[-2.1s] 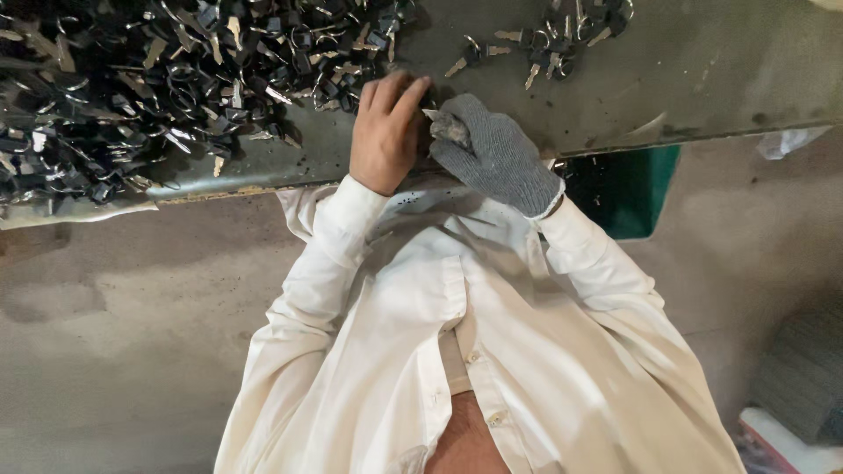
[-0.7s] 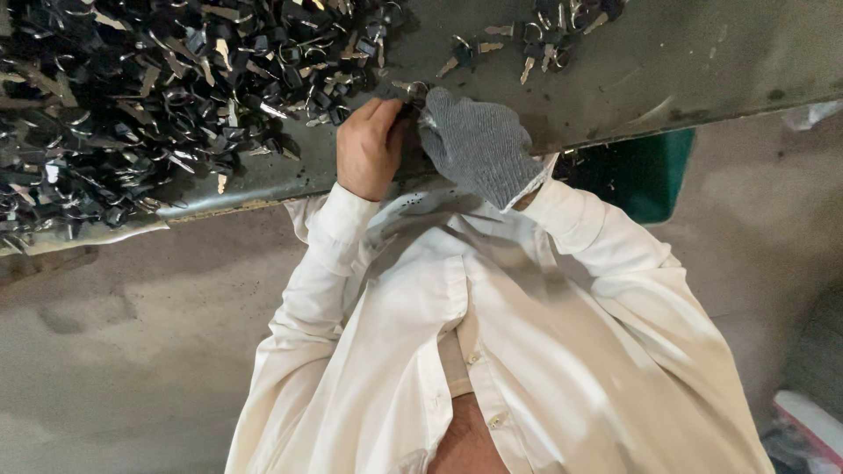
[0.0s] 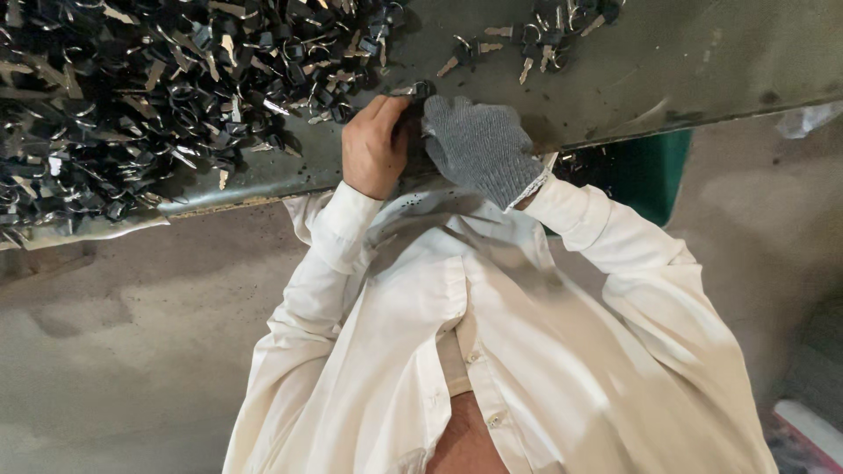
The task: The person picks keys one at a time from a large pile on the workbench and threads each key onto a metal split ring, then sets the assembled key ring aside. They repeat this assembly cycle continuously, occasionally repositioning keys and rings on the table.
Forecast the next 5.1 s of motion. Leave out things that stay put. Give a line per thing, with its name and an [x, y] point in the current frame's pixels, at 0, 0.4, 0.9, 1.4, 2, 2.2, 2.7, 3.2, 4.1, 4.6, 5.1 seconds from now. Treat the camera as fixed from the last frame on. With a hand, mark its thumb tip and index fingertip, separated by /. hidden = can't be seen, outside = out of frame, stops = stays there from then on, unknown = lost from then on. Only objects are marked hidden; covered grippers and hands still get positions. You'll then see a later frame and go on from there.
small knife with wrapped handle: [429, 126] [420, 135] [450, 123] [425, 149] [419, 139] [431, 140] [447, 94] [443, 132] [430, 133] [440, 150] [464, 121]
pair of black-headed keys on a ring: [416, 93] [412, 114] [432, 145] [412, 113] [416, 120] [418, 116] hidden hidden hidden hidden hidden
pair of black-headed keys on a ring: hidden hidden hidden hidden [350, 134] [350, 134] [376, 147] [420, 148] [424, 121] [423, 126] [431, 144]
left hand: [403, 130]/[408, 104] [402, 146]/[409, 113] [428, 169]/[423, 140] [394, 149]/[401, 122] [399, 159]/[407, 127] [398, 155]/[406, 122] [362, 160]/[360, 132] [414, 150]/[411, 142] [406, 157]/[412, 137] [416, 152]/[419, 116] [421, 156]/[420, 141]
right hand: [430, 144]/[441, 118] [416, 144]/[422, 116] [434, 153]/[445, 98] [428, 158]/[437, 126] [419, 151]/[425, 123] [441, 164]/[432, 152] [450, 119]/[456, 88] [432, 161]/[444, 119] [428, 141]/[444, 124] [427, 166]/[432, 135] [446, 143]/[460, 103]

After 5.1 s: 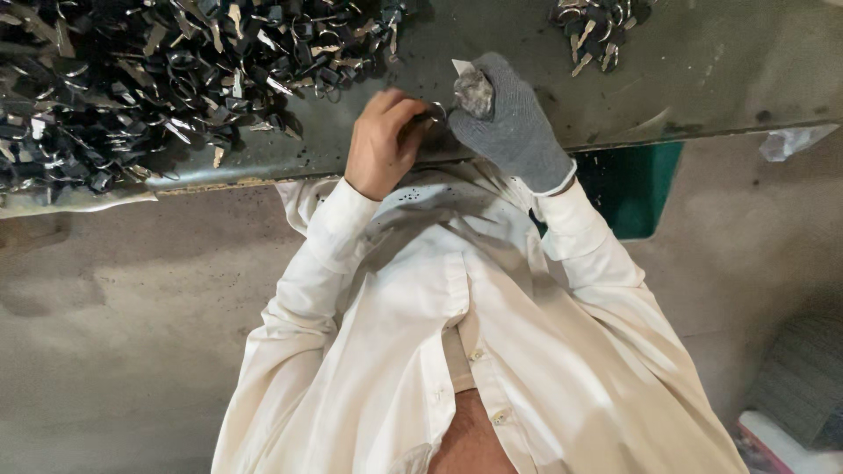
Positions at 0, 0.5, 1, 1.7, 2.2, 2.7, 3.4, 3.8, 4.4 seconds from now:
small knife with wrapped handle: [472, 90] [425, 119] [423, 120] [422, 122] [418, 109] [426, 130] [434, 127] [442, 126] [448, 110]
pair of black-headed keys on a ring: [433, 113] [410, 97] [414, 99] [411, 101] [412, 97] [414, 91] [417, 85] [426, 100] [432, 91]
left hand: [423, 126]/[423, 108] [402, 125]/[395, 111] [397, 118]/[394, 106] [392, 130]/[395, 110] [393, 134]/[397, 120] [402, 122]/[403, 96] [407, 118]/[399, 84] [417, 122]/[422, 94] [414, 130]/[420, 110]
right hand: [450, 112]/[468, 69] [420, 130]/[434, 106] [431, 133]/[443, 106] [420, 135]/[431, 106] [422, 123]/[434, 99] [422, 140]/[430, 114] [427, 141]/[444, 118] [430, 136]/[447, 111] [439, 116]/[460, 106]

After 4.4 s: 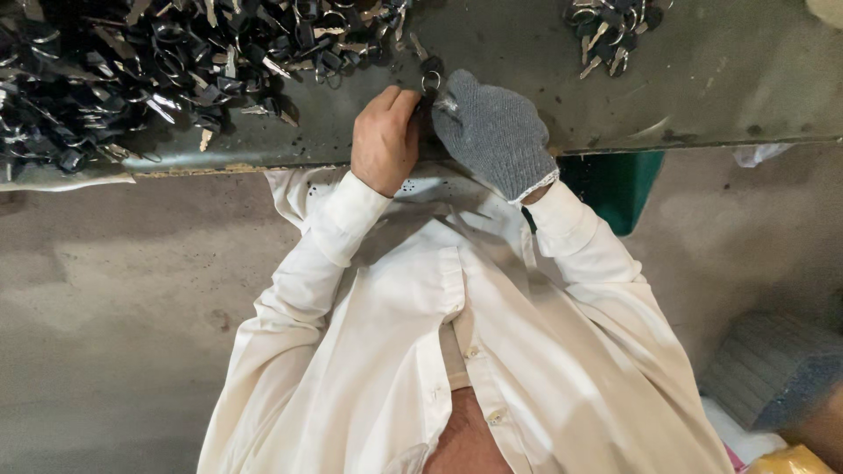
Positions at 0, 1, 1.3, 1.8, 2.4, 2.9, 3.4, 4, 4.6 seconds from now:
small knife with wrapped handle: [447, 104] [492, 75] [470, 82] [441, 110] [432, 96] [433, 92] [436, 98] [481, 103] [451, 99]
pair of black-headed keys on a ring: hidden [396, 82] [432, 102] [431, 89] [426, 81] [425, 77] [423, 75] [442, 100] [434, 82]
left hand: [409, 121]/[417, 102] [396, 94]/[389, 82] [424, 109]/[416, 93] [406, 115]/[407, 96] [407, 110]/[405, 97] [401, 113]/[407, 98] [407, 100]/[405, 91] [424, 109]/[439, 83] [417, 112]/[418, 92]
right hand: [437, 109]/[459, 100] [468, 105]/[491, 53] [451, 105]/[470, 62] [432, 116]/[450, 99] [427, 107]/[446, 89] [431, 99]/[448, 79] [434, 100]/[450, 78] [465, 121]/[483, 96] [442, 111]/[463, 96]

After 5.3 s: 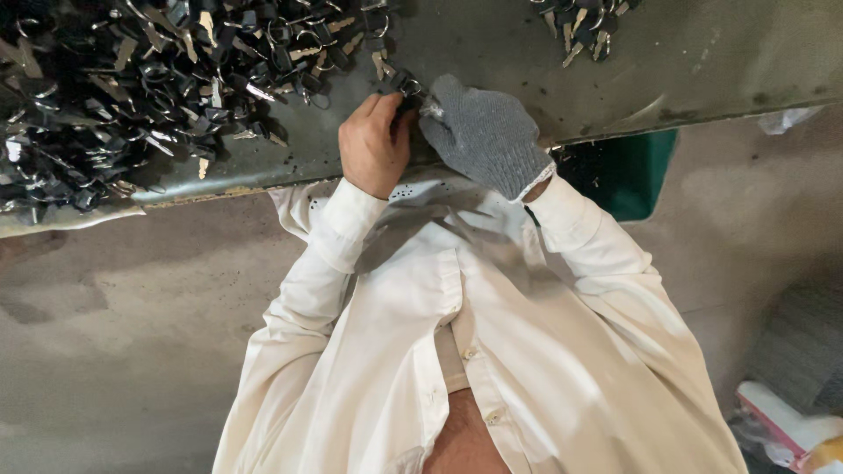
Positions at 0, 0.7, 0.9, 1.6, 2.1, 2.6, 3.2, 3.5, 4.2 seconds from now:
small knife with wrapped handle: [432, 109] [427, 104] [429, 107] [436, 109] [439, 106] [427, 92] [451, 88] [446, 88] [433, 106]
pair of black-headed keys on a ring: [410, 90] [414, 79] [416, 81] [413, 88] [416, 79] [418, 80] [407, 65] [422, 71] hidden
pair of black-headed keys on a ring: [375, 37] [375, 37] [375, 37] [375, 37] [375, 37] [375, 37] [375, 37] [370, 33] [410, 77]
left hand: [409, 113]/[403, 101] [398, 105]/[398, 90] [397, 111]/[401, 94] [403, 103]/[411, 75] [403, 107]/[402, 76] [404, 110]/[404, 97] [401, 105]/[408, 72] [368, 61]/[352, 18] [397, 98]/[395, 78]
right hand: [423, 121]/[445, 103] [435, 113]/[451, 96] [434, 111]/[450, 94] [425, 128]/[439, 100] [428, 115]/[449, 95] [425, 102]/[442, 81] [440, 100]/[463, 81] [434, 107]/[448, 71] [428, 122]/[446, 102]

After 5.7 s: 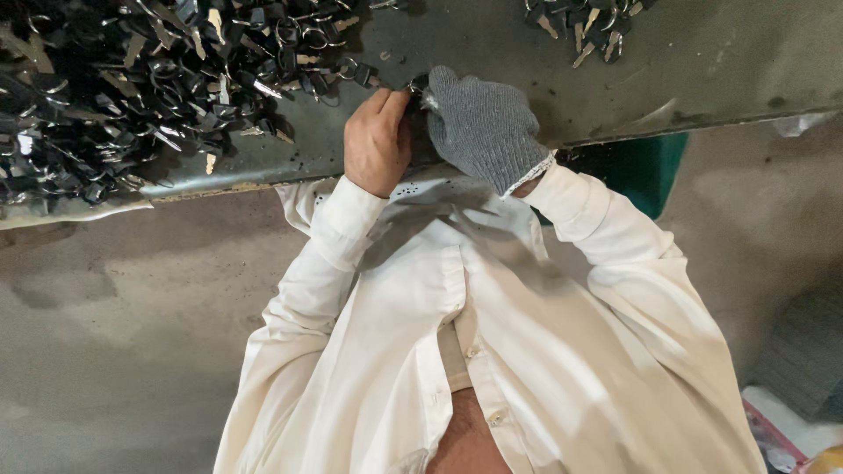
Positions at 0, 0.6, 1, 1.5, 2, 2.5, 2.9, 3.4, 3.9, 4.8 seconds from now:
small knife with wrapped handle: [429, 101] [434, 98] [430, 121] [430, 112] [461, 81] [466, 72] [436, 107] [435, 107] [425, 105] [436, 114]
left hand: [398, 126]/[406, 98] [400, 124]/[406, 99] [403, 112]/[399, 84] [407, 108]/[398, 76] [403, 119]/[416, 100] [413, 102]/[407, 88] [407, 118]/[406, 103] [400, 104]/[391, 87] [400, 118]/[404, 99] [401, 108]/[409, 71]
right hand: [433, 114]/[444, 90] [435, 112]/[445, 95] [436, 129]/[444, 105] [425, 124]/[438, 101] [436, 111]/[462, 66] [451, 94]/[480, 63] [431, 115]/[447, 96] [426, 119]/[445, 94] [424, 120]/[442, 95] [429, 129]/[448, 102]

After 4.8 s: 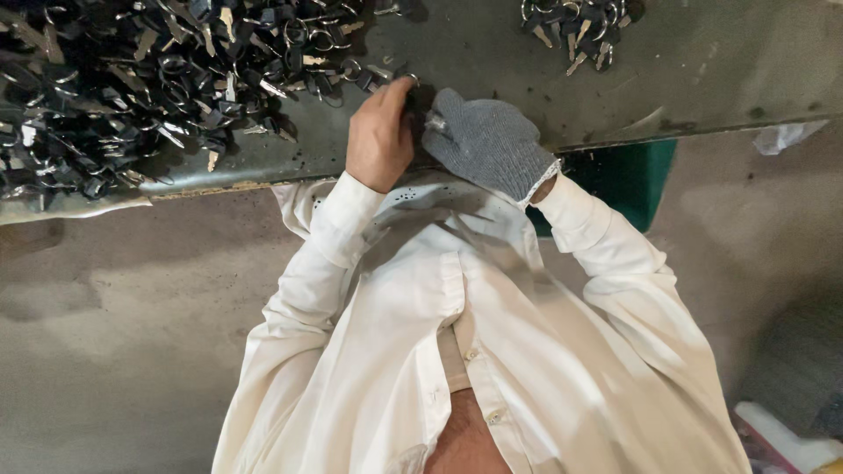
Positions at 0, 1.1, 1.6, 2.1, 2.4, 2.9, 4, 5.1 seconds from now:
small knife with wrapped handle: [435, 122] [442, 112] [431, 101] [434, 99] [463, 84] [452, 76] [422, 113] [427, 109]
pair of black-headed keys on a ring: [410, 83] [414, 80] [419, 90] [424, 82] [429, 76] [458, 44] [467, 52] [467, 52]
pair of black-headed keys on a ring: [356, 72] [356, 72] [356, 72] [356, 72] [356, 72] [385, 65] [408, 90] [410, 80]
left hand: [400, 117]/[409, 81] [407, 116]/[406, 81] [401, 126]/[407, 106] [401, 115]/[406, 99] [410, 116]/[417, 80] [389, 92]/[382, 69] [398, 112]/[388, 103] [402, 112]/[397, 95]
right hand: [428, 136]/[446, 111] [432, 123]/[451, 101] [430, 112]/[444, 96] [435, 113]/[452, 96] [449, 101]/[476, 81] [439, 99]/[455, 68] [417, 126]/[435, 104] [418, 122]/[437, 107]

